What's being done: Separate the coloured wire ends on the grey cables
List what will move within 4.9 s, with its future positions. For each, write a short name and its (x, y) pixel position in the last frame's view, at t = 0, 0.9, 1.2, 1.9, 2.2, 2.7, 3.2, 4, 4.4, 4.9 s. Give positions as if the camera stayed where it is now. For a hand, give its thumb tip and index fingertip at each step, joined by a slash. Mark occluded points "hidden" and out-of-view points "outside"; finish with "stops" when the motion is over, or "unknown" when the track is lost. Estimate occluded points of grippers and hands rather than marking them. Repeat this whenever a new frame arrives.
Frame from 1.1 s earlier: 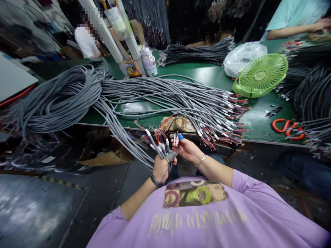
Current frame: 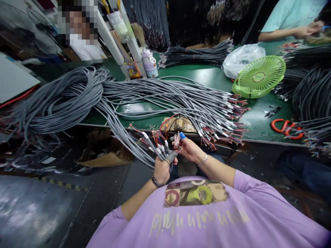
bunch of grey cables with coloured wire ends: (151, 152) (152, 153) (157, 158) (150, 154) (152, 154) (149, 152) (152, 151) (154, 152) (152, 154) (153, 151)
left hand: (176, 152)/(175, 158) (175, 155)/(175, 159) (180, 163)/(179, 166) (174, 155)/(174, 161) (175, 156)/(175, 161) (173, 154)/(174, 160) (178, 151)/(177, 156) (179, 152)/(178, 157) (177, 154)/(176, 160) (177, 152)/(177, 156)
right hand: (179, 132)/(173, 139) (181, 150)/(176, 153) (175, 158)/(177, 160) (177, 153)/(177, 154) (174, 152)/(176, 154) (178, 148)/(178, 152) (178, 133)/(175, 139) (181, 132)/(174, 138) (178, 135)/(175, 139) (179, 131)/(175, 139)

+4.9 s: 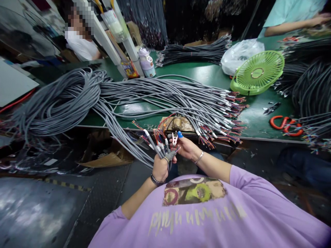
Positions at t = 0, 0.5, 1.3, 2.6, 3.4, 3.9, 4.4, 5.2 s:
left hand: (175, 151)/(174, 155) (176, 151)/(175, 155) (174, 152)/(174, 156) (173, 150)/(173, 154) (173, 155)/(173, 158) (174, 157)/(175, 163) (173, 153)/(173, 159) (176, 151)/(175, 155)
right hand: (176, 131)/(172, 138) (177, 130)/(173, 137) (176, 130)/(172, 138) (176, 132)/(173, 138) (177, 150)/(175, 152) (173, 154)/(175, 155) (181, 139)/(178, 146) (176, 131)/(172, 138)

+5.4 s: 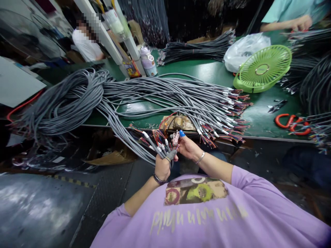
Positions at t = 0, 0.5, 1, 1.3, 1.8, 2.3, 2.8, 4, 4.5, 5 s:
right hand: (179, 129)/(172, 137) (176, 133)/(174, 139) (178, 130)/(173, 137) (178, 130)/(173, 137) (182, 129)/(172, 138) (178, 130)/(172, 136) (179, 129)/(171, 137) (178, 155)/(180, 154) (179, 133)/(176, 141) (177, 129)/(171, 138)

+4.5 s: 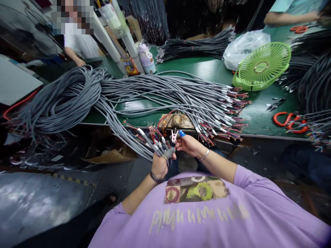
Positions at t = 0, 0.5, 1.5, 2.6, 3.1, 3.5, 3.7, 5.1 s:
bunch of grey cables with coloured wire ends: (148, 147) (150, 147) (151, 147) (147, 152) (142, 156) (139, 156) (139, 157) (147, 147)
left hand: (174, 148)/(174, 153) (175, 147)/(174, 151) (174, 147)/(175, 152) (171, 152)/(172, 158) (165, 158)/(162, 157) (164, 158)/(162, 159) (163, 158)/(162, 159) (172, 148)/(172, 153)
right hand: (177, 131)/(175, 139) (175, 127)/(169, 136) (176, 126)/(170, 135) (176, 145)/(174, 150) (197, 158)/(195, 160) (197, 160)/(195, 162) (194, 161)/(193, 162) (177, 126)/(169, 135)

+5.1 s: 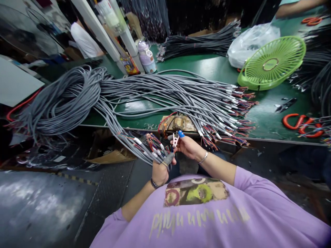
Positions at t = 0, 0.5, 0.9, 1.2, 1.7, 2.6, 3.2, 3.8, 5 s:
bunch of grey cables with coloured wire ends: (147, 152) (148, 152) (150, 152) (150, 152) (157, 158) (148, 154) (153, 156) (147, 154) (142, 154)
left hand: (173, 153)/(173, 158) (174, 153)/(174, 158) (175, 152)/(176, 158) (174, 153)/(175, 159) (181, 163)/(179, 165) (172, 157)/(173, 160) (176, 160)/(177, 163) (171, 157)/(173, 161) (169, 155)/(169, 158)
right hand: (178, 130)/(170, 138) (179, 129)/(170, 138) (177, 128)/(173, 137) (180, 129)/(172, 138) (175, 160)/(177, 160) (175, 152)/(179, 153) (173, 155)/(175, 155) (173, 154)/(176, 155) (181, 140)/(179, 148)

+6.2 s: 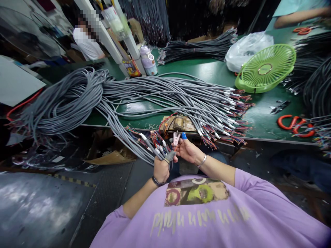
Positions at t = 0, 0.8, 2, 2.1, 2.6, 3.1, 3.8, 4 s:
right hand: (181, 132)/(174, 142) (175, 154)/(177, 154) (177, 131)/(173, 138) (179, 131)/(172, 139) (178, 133)/(174, 139) (176, 131)/(173, 137) (182, 134)/(176, 144) (180, 139)/(177, 148)

